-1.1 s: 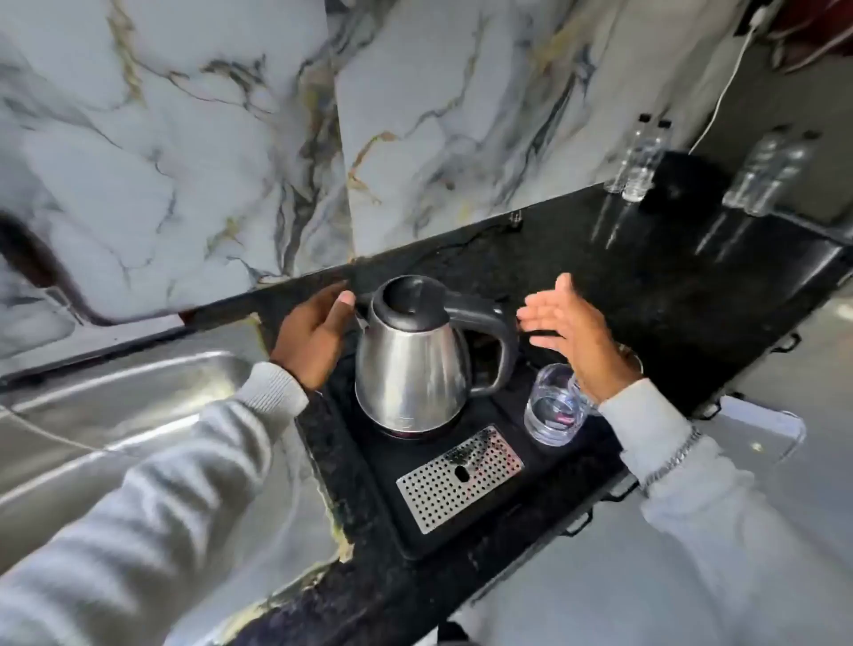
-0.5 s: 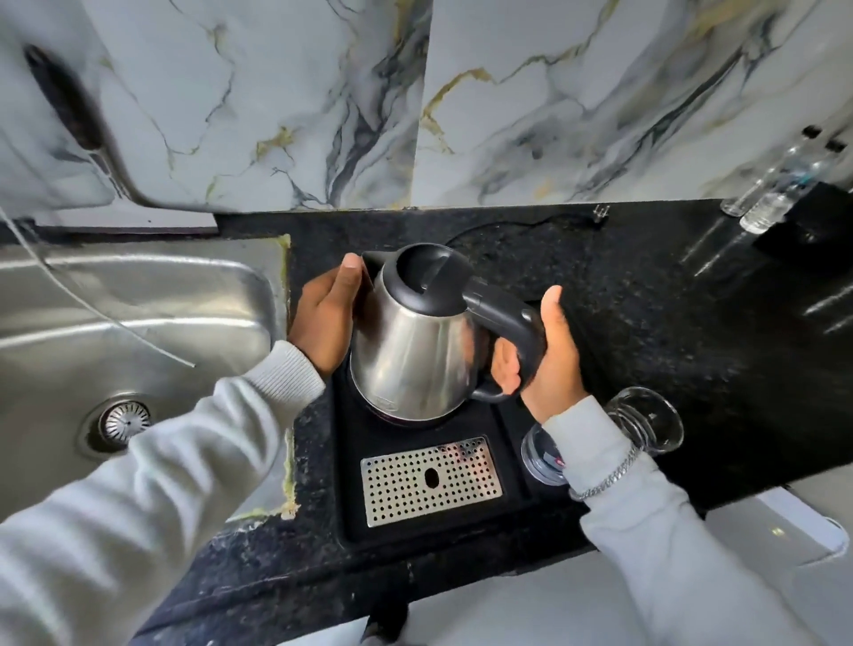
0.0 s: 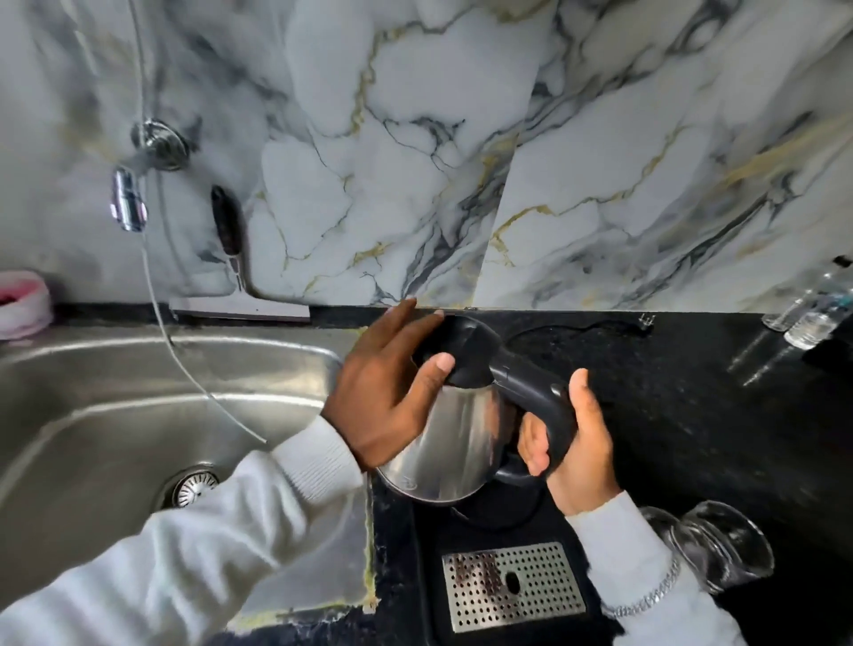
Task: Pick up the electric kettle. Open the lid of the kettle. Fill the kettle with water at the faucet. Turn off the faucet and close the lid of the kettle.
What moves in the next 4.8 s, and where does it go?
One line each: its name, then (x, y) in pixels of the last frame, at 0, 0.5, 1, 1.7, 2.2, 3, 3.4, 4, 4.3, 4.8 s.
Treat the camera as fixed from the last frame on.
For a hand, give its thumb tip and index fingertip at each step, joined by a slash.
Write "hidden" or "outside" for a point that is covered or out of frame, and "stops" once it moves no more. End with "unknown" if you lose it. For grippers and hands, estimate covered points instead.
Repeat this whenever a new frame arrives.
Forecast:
stainless steel electric kettle: (450, 416) (254, 400) (115, 346) (155, 315) (130, 305) (132, 307) (133, 306) (150, 335) (177, 363) (354, 401)
left hand: (445, 354)/(443, 316) (270, 346)/(265, 305) (202, 277)/(249, 235) (96, 200)/(119, 200) (114, 208)/(129, 207) (102, 206)/(115, 200) (131, 203)/(107, 204) (143, 260)/(144, 222) (128, 307)/(152, 257) (283, 346)/(318, 370)
right hand: (573, 368)/(544, 454) (351, 351)/(347, 419) (269, 326)/(265, 385) (237, 277)/(230, 328) (209, 262)/(212, 316) (219, 264)/(212, 312) (218, 262)/(213, 314) (238, 293)/(246, 359) (276, 305)/(276, 376) (482, 334)/(464, 405)

